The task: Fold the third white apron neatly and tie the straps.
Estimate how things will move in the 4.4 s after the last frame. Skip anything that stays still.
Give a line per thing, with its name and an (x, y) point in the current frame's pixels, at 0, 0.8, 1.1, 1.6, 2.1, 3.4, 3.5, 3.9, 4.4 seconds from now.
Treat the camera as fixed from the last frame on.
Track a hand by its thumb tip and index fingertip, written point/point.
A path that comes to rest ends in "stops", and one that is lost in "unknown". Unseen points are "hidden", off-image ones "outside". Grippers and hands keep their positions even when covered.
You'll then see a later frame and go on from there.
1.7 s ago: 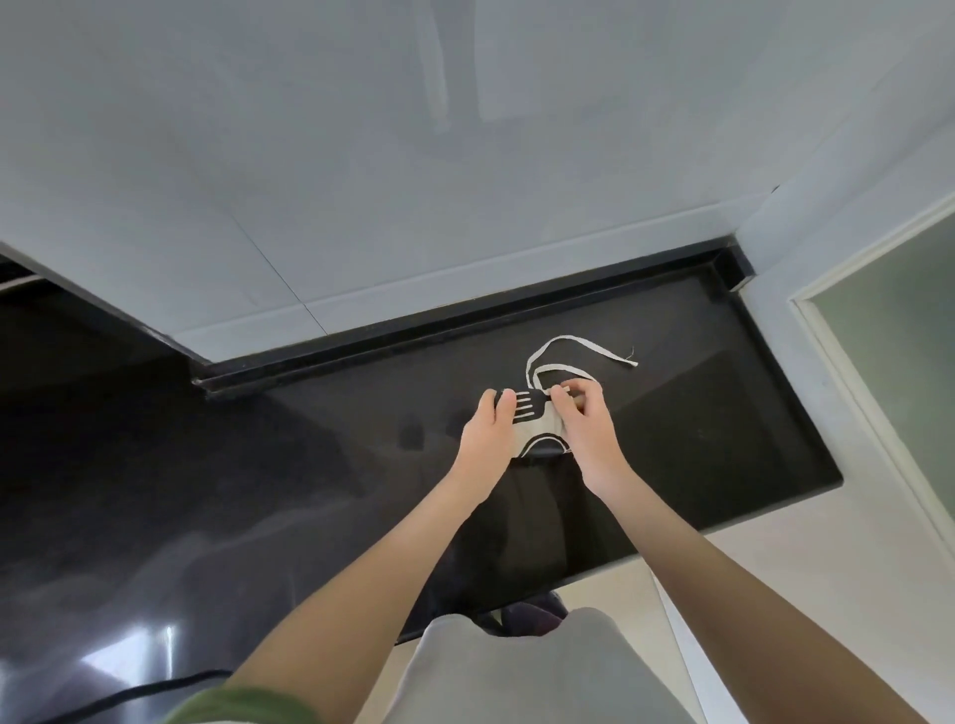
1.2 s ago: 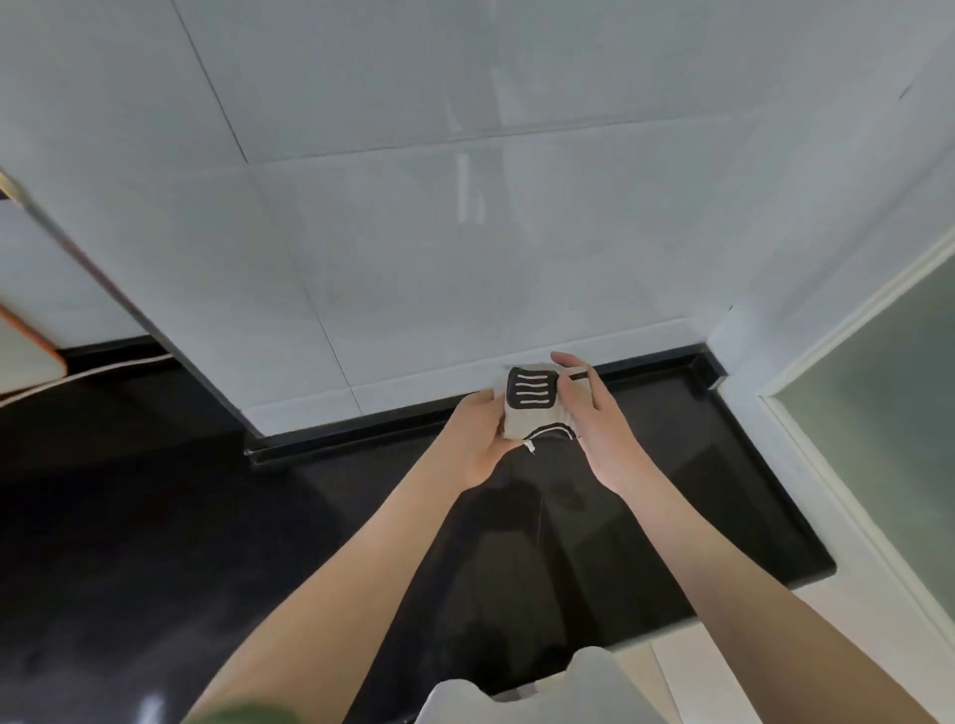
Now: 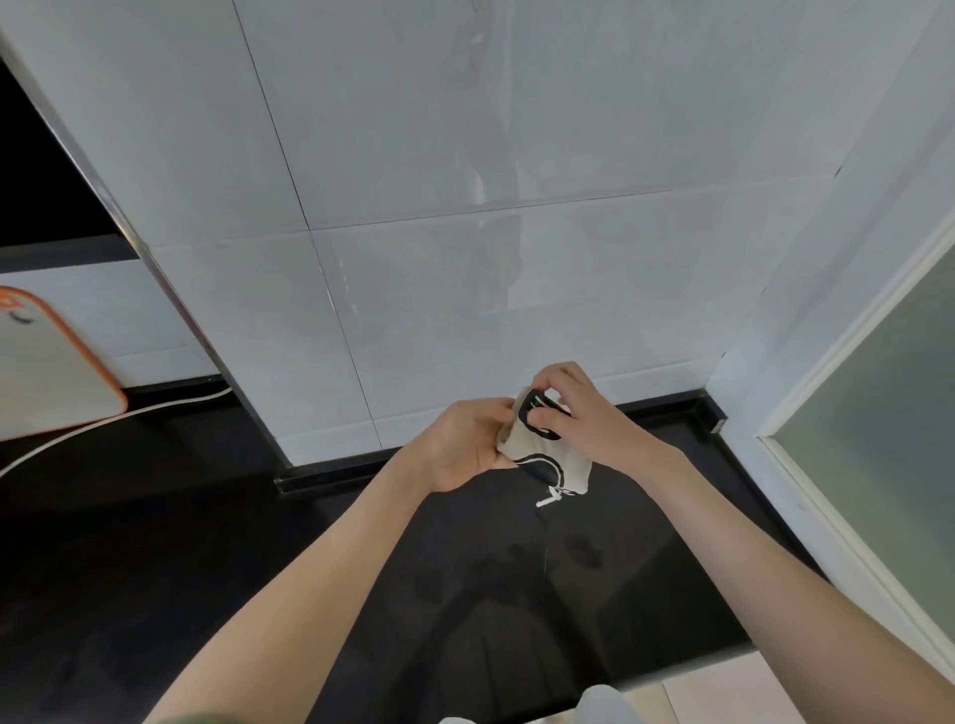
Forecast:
folded white apron with black print: (545, 442) (502, 450) (490, 486) (496, 524) (491, 445) (488, 458) (493, 459) (524, 468) (494, 380)
left hand: (526, 417)/(554, 416) (485, 409)/(477, 435) (524, 480)/(478, 473) (529, 515)/(480, 507) (501, 421)/(469, 441) (511, 439)/(469, 449) (525, 445)/(475, 452) (542, 483)/(502, 464) (490, 352)/(459, 389)
right hand: (525, 411)/(527, 401) (511, 431)/(522, 448) (501, 461)/(501, 472) (511, 452)/(513, 478) (519, 466)/(525, 490) (517, 426)/(519, 435) (520, 414)/(516, 425) (528, 414)/(516, 420) (499, 430)/(493, 429)

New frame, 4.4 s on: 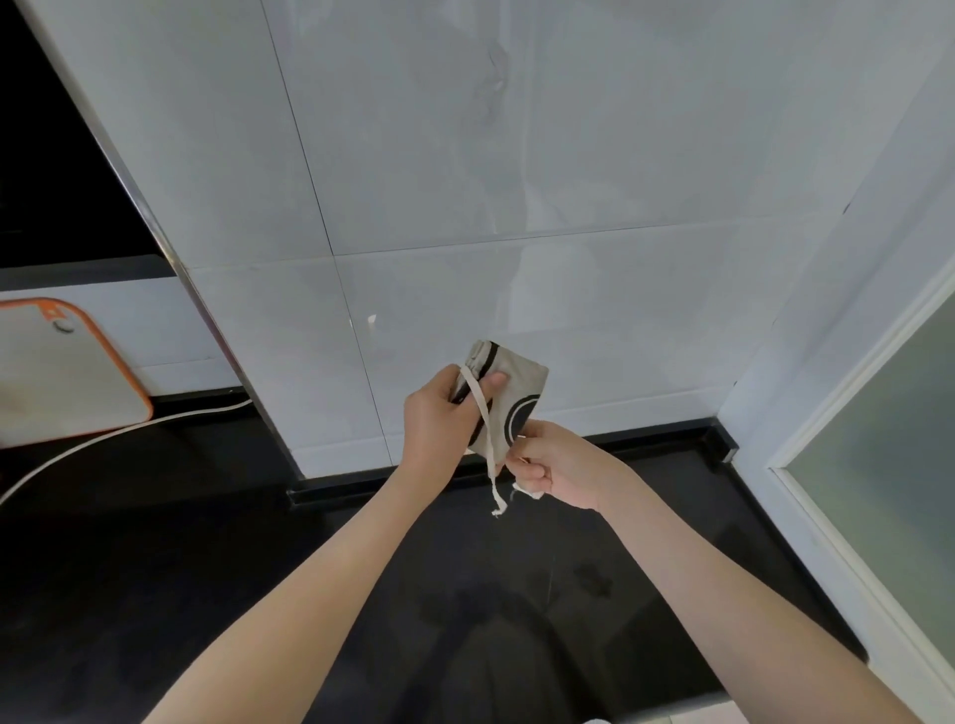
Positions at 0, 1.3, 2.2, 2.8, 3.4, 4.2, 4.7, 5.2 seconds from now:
folded white apron with black print: (501, 402) (413, 542) (423, 597) stops
left hand: (498, 375)/(467, 409) (400, 536)/(379, 530) (428, 542)/(435, 552) (454, 575)/(453, 588) (437, 555)/(441, 574) (436, 558)/(449, 575) (431, 551)/(432, 574) (436, 543)/(454, 542)
right hand: (506, 451)/(500, 450) (445, 547)/(443, 567) (495, 575)/(489, 590) (461, 532)/(458, 554) (440, 593)/(437, 578) (433, 567)/(424, 566) (430, 590)/(422, 580) (432, 563)/(425, 556)

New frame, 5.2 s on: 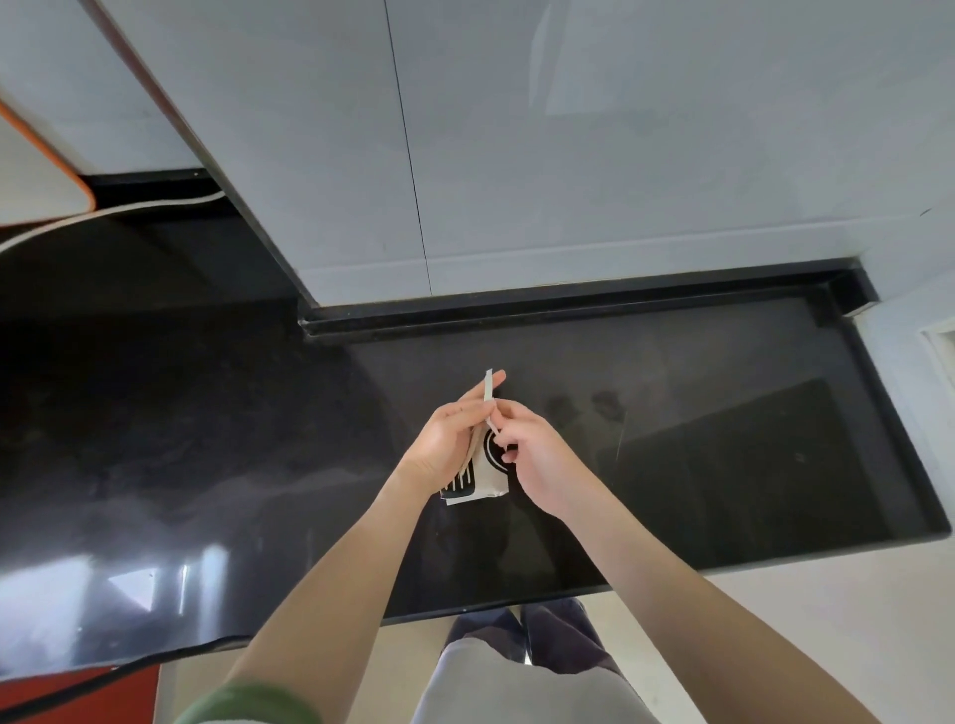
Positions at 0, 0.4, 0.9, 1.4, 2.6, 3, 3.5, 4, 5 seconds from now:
left hand: (497, 400)/(515, 398) (493, 402)/(496, 428) (471, 430)/(475, 438) (486, 415)/(485, 440) (506, 426)/(508, 439) (505, 420)/(518, 430) (509, 427)/(520, 438) (514, 419)/(518, 444) (508, 421)/(520, 436)
right hand: (489, 421)/(479, 411) (523, 399)/(517, 416) (565, 400)/(561, 424) (499, 436)/(493, 427) (514, 422)/(523, 416) (541, 446)/(534, 462) (533, 422)/(511, 430) (516, 436)/(505, 419) (519, 438)/(508, 444)

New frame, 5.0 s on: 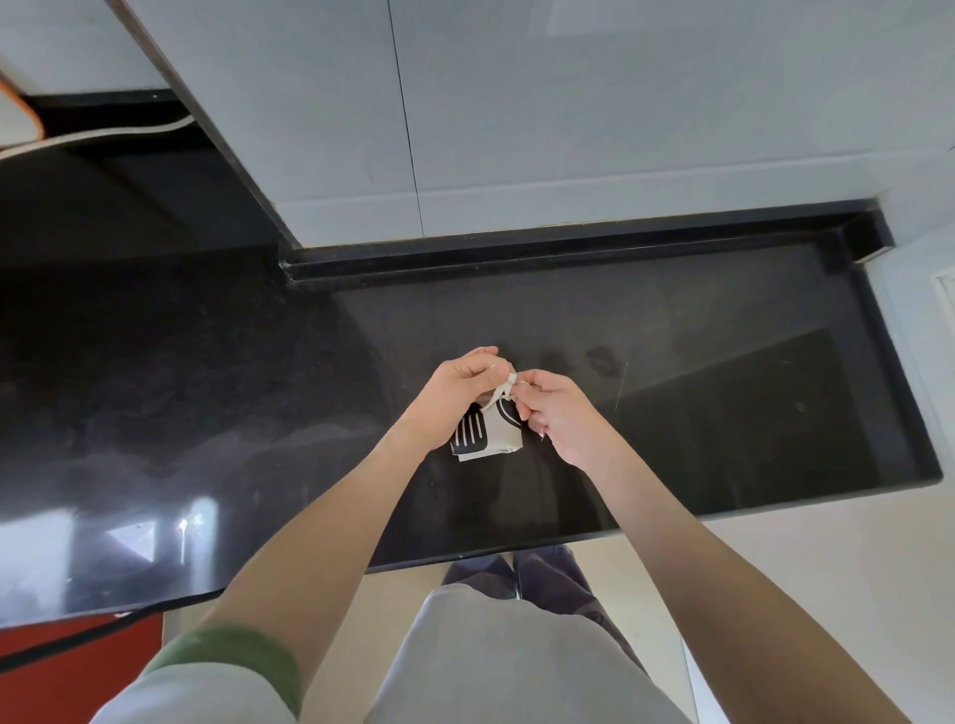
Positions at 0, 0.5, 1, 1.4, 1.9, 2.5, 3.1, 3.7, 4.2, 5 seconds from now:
folded white apron with black print: (488, 417) (495, 416) (495, 414) (495, 411) (504, 414) (528, 391) (566, 339) outside hidden hidden
left hand: (506, 370)/(518, 384) (515, 385)/(519, 382) (501, 411)/(507, 372) (503, 397)/(513, 361) (483, 388)/(493, 392) (553, 398)/(522, 340) (572, 326)/(563, 313) outside unknown
right hand: (517, 388)/(506, 393) (530, 394)/(518, 393) (534, 361)/(518, 396) (521, 385)/(512, 393) (561, 383)/(551, 383) (552, 342)/(546, 339) (592, 319)/(576, 326) outside unknown

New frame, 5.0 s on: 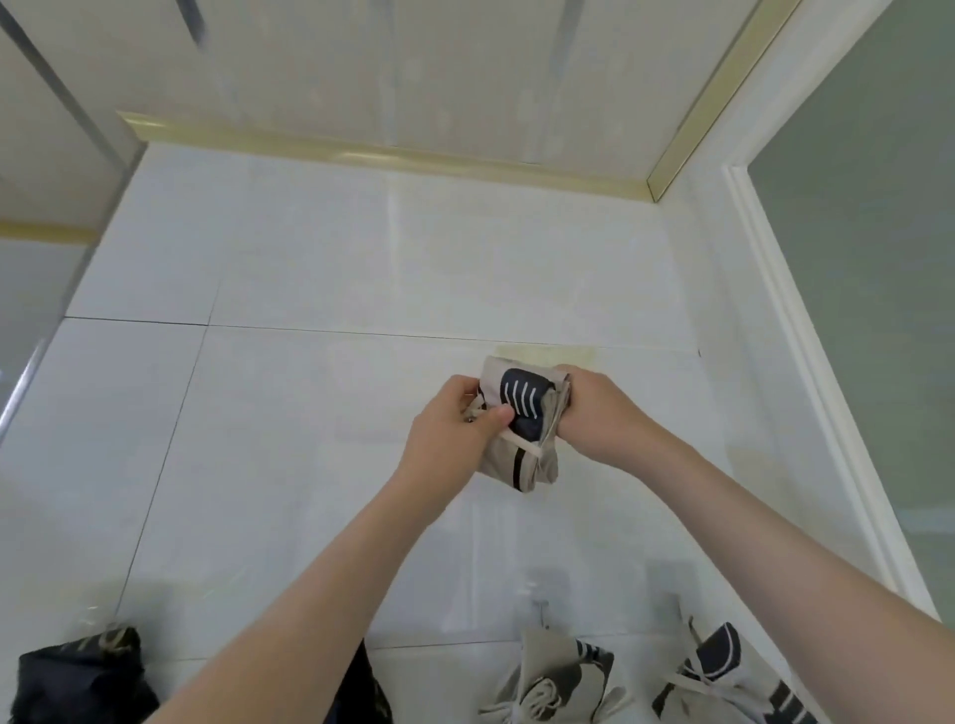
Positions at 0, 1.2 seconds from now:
folded white apron with black print: (522, 422) (556, 394)
left hand: (505, 406)/(501, 394) (552, 401)/(525, 411)
right hand: (547, 409)/(543, 414) (606, 404)/(591, 398)

